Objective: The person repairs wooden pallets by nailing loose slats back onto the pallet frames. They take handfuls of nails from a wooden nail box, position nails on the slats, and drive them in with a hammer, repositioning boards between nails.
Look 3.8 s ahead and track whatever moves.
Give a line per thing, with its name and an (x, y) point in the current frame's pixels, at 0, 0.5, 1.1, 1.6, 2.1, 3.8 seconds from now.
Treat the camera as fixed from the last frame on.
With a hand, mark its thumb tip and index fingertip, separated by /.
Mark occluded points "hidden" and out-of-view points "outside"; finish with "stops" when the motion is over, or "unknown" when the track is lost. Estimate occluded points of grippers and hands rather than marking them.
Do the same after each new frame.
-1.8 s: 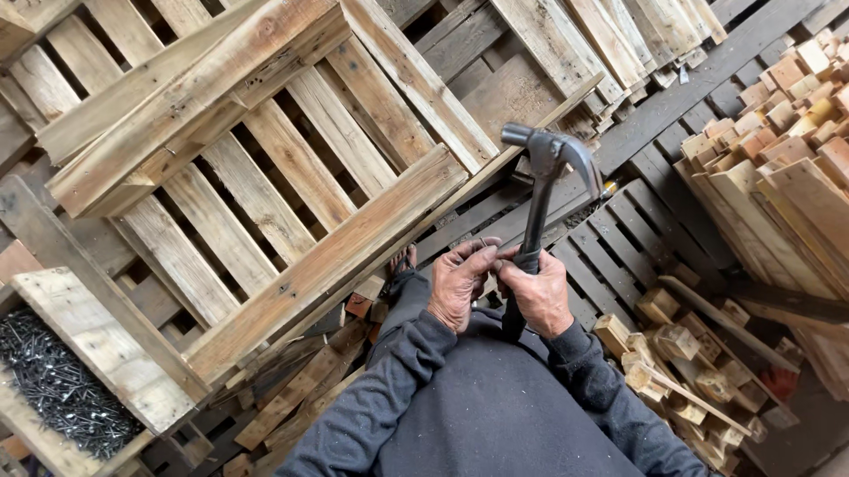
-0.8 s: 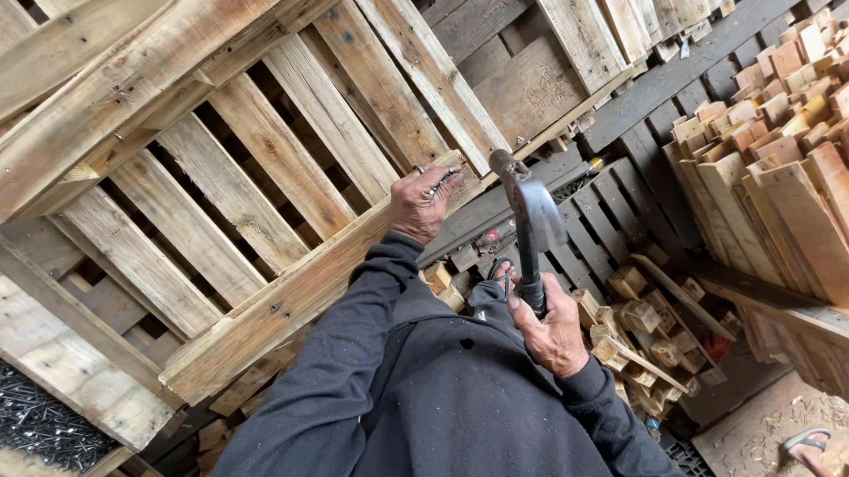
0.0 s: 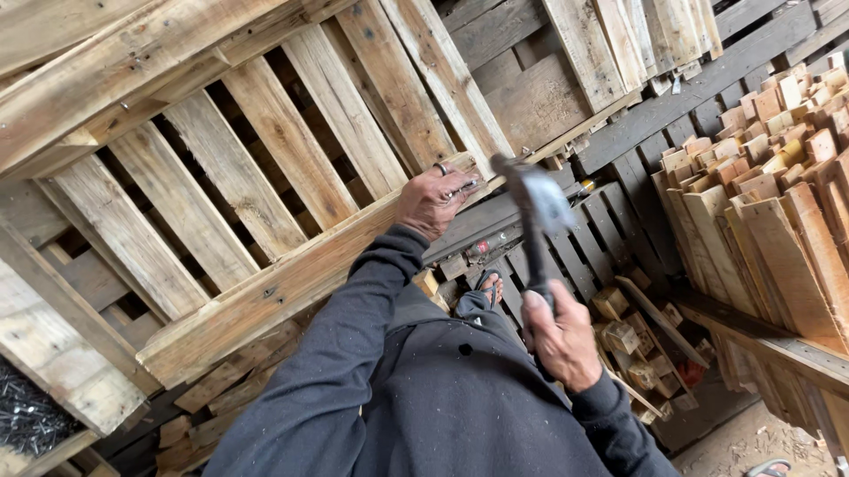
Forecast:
claw hammer: (535, 238) (540, 232) (536, 260) (521, 255) (513, 239) (848, 229)
handful of nails: (458, 189) (422, 161) hidden hidden (433, 201) (403, 156)
left hand: (472, 190)/(475, 175) (434, 162)/(433, 150) (455, 224)/(418, 183) (454, 214)/(418, 166) (433, 181)/(426, 167) (409, 142)/(408, 145)
right hand: (527, 293)/(523, 298) (535, 283)/(530, 296) (531, 309)/(516, 308) (518, 303)/(505, 302) (517, 279)/(515, 294) (787, 253)/(703, 243)

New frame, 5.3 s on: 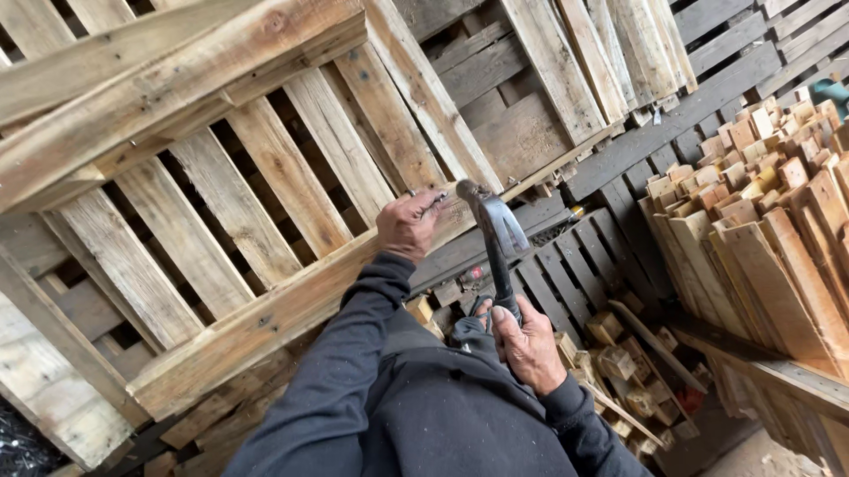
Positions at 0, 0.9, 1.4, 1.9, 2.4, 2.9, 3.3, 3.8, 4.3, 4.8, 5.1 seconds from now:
claw hammer: (497, 258) (755, 257) (786, 192) (725, 191) (478, 229) (295, 273) (267, 245) (181, 242) (124, 277) (132, 257) (150, 243)
handful of nails: (430, 204) (382, 161) (382, 159) (370, 151) (276, 331) (153, 358) (153, 357) (132, 350) (128, 345) (137, 342) (170, 358)
left hand: (445, 201)/(443, 191) (386, 156)/(384, 153) (384, 155)/(386, 154) (369, 144)/(370, 137) (266, 312)/(271, 303) (142, 349)/(144, 345) (138, 348)/(136, 347) (123, 345)/(119, 345) (127, 337)/(118, 343) (135, 330)/(116, 338) (160, 336)/(145, 350)
right hand: (498, 310)/(493, 317) (708, 285)/(653, 252) (808, 257)/(749, 255) (608, 268)/(584, 248) (484, 258)/(493, 269) (324, 283)/(353, 264) (294, 263)/(325, 250) (234, 256)/(266, 239) (173, 298)/(213, 273) (184, 297)/(214, 278) (202, 255)/(241, 235)

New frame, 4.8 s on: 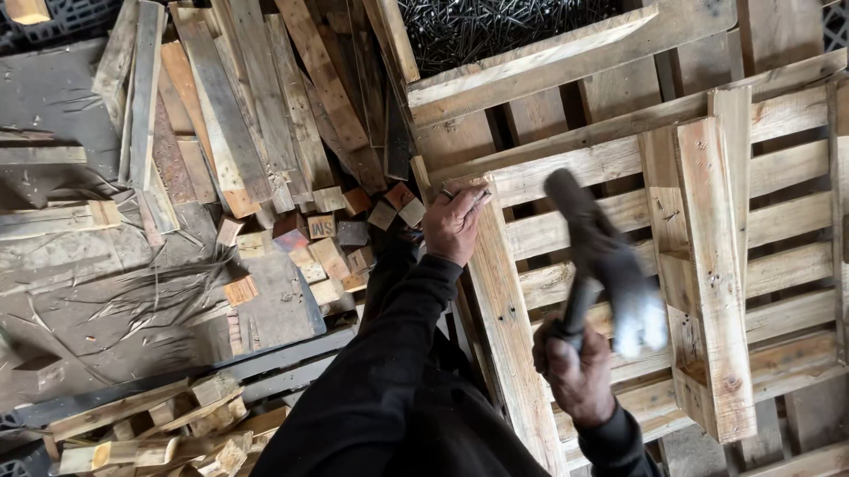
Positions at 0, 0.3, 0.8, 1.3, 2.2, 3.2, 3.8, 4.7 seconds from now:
claw hammer: (584, 291) (569, 269) (479, 280) (490, 266) (502, 273) (534, 241) (656, 192) (537, 230)
handful of nails: (471, 195) (443, 211) hidden hidden hidden hidden hidden (441, 251)
wooden pallet runner with blocks: (513, 338) (513, 338) (507, 319) stops
left hand: (482, 196)/(484, 183) (469, 215)/(459, 195) (493, 249)/(481, 230) (497, 245)/(480, 237) (484, 244)/(469, 218) (450, 232)/(452, 236) (455, 226)/(465, 238) (427, 222)/(435, 230)
right hand: (545, 333)/(532, 324) (561, 333)/(551, 339) (530, 322)/(549, 307) (527, 308)/(554, 294) (523, 334)/(524, 328) (566, 278)/(555, 284) (652, 296)/(630, 299) (548, 273)/(548, 285)

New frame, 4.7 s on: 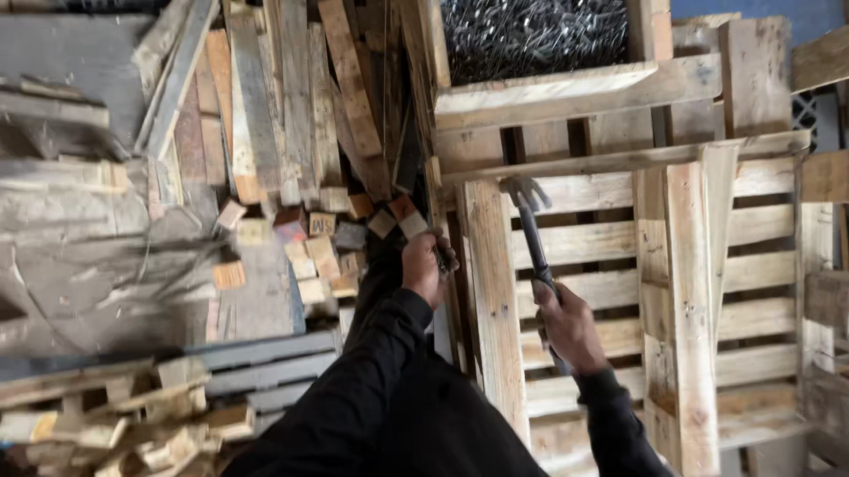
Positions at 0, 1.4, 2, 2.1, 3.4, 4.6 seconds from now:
claw hammer: (535, 248) (520, 302) (541, 275) (670, 295) (563, 253) outside
handful of nails: (443, 257) (465, 216) (467, 213) (435, 213) hidden (532, 356)
left hand: (434, 228)/(441, 236) (480, 213)/(478, 206) (479, 212)/(480, 202) (454, 207)/(455, 210) (446, 230)/(457, 235) (553, 342)/(549, 348)
right hand: (541, 286)/(538, 301) (516, 342)/(508, 357) (539, 336)/(525, 340) (587, 365)/(563, 344) (558, 313)/(548, 328) outside

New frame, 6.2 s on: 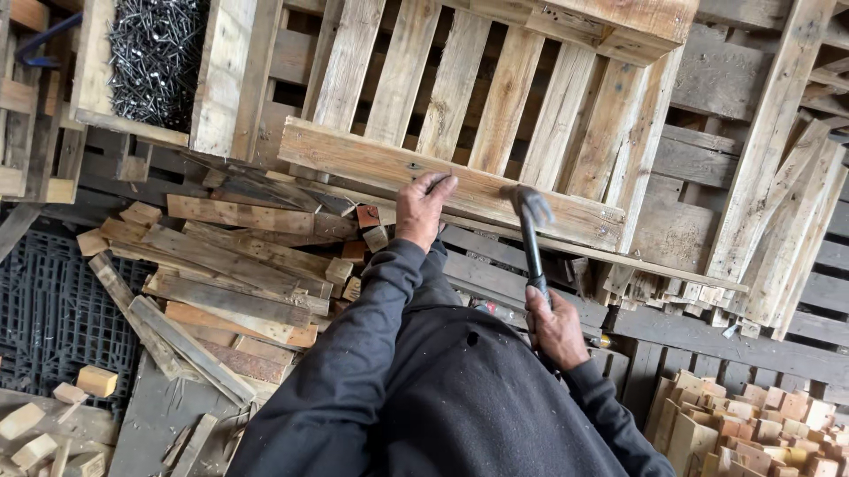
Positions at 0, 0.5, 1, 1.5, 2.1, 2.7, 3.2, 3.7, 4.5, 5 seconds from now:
claw hammer: (532, 252) (531, 242) (576, 199) (651, 177) (814, 186) (707, 202) (529, 238) (501, 235) (513, 241) (514, 253)
handful of nails: (435, 184) (459, 190) (416, 120) (420, 124) (418, 121) (415, 120) (400, 152) (425, 209) (402, 180) (430, 186)
left hand: (454, 180)/(454, 180) (473, 185)/(473, 176) (424, 105)/(423, 100) (426, 107)/(424, 105) (432, 108)/(428, 119) (422, 106)/(421, 114) (388, 124)/(397, 126) (415, 178)/(424, 177) (408, 181)/(413, 183) (440, 185)/(440, 175)
right hand: (528, 289)/(527, 304) (534, 294)/(529, 299) (579, 269)/(565, 282) (609, 283)/(604, 287) (833, 250)/(779, 238) (710, 255)/(675, 231) (524, 273)/(527, 283) (503, 271)/(503, 288) (514, 287)/(512, 300) (511, 281)/(512, 292)

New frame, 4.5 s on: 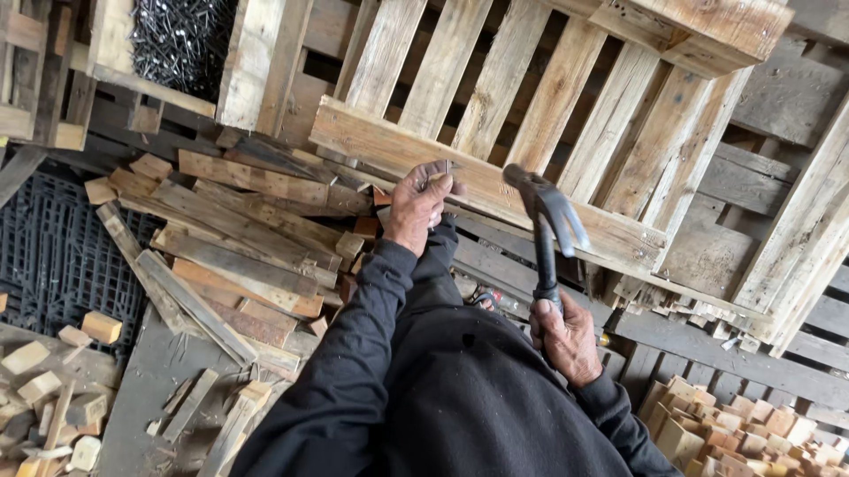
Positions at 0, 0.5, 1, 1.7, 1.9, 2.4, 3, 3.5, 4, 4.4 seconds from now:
claw hammer: (545, 252) (543, 263) (530, 245) (777, 273) (652, 292) (641, 288) (535, 233) (487, 175) (239, 4) (235, 2)
handful of nails: (438, 178) (464, 183) (461, 185) (424, 111) (421, 109) (420, 106) (420, 105) (393, 100) (178, 10) hidden
left hand: (445, 179)/(449, 181) (475, 184)/(476, 174) (480, 180)/(485, 169) (430, 86)/(431, 86) (429, 83)/(433, 84) (426, 82)/(428, 80) (428, 84)/(432, 80) (379, 75)/(396, 93) outside/(198, 6) (317, 102)/(314, 94)
right hand: (540, 299)/(534, 310) (536, 292)/(534, 301) (537, 287)/(535, 299) (689, 309)/(651, 294) (580, 289)/(573, 285) (574, 280)/(574, 285) (542, 266)/(546, 274) (492, 226)/(499, 244) (247, 29)/(262, 61) (390, 20)/(385, 11)

